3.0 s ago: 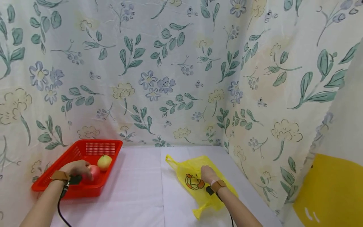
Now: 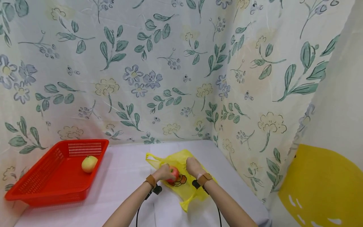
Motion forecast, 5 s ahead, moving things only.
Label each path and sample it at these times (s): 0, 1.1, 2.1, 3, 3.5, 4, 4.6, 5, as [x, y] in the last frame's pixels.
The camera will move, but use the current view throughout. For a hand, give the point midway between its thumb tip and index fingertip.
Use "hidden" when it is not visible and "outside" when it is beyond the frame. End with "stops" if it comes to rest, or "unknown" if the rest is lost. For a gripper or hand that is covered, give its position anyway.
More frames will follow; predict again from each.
pale yellow pear: [89, 164] [89, 164] [89, 164] [88, 165] hidden hidden [142, 157] [168, 172]
left hand: [176, 176] [147, 160] unknown

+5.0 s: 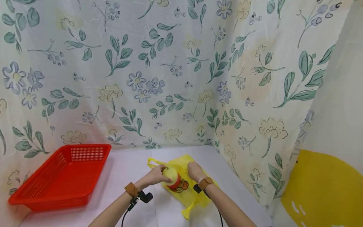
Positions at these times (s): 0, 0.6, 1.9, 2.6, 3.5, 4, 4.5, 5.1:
pale yellow pear: [170, 176] [187, 186] [189, 188] [189, 188] hidden hidden hidden hidden
yellow plastic bag with duck print: [185, 182] [185, 179] [189, 180] [189, 180] [179, 170] [169, 174] [168, 175] [171, 179]
left hand: [173, 176] [191, 189] [158, 168] [152, 171] [140, 147] [131, 137] [133, 136] [146, 133]
right hand: [193, 171] [194, 172] [195, 207] [199, 213] [211, 147] [212, 136] [208, 135] [199, 139]

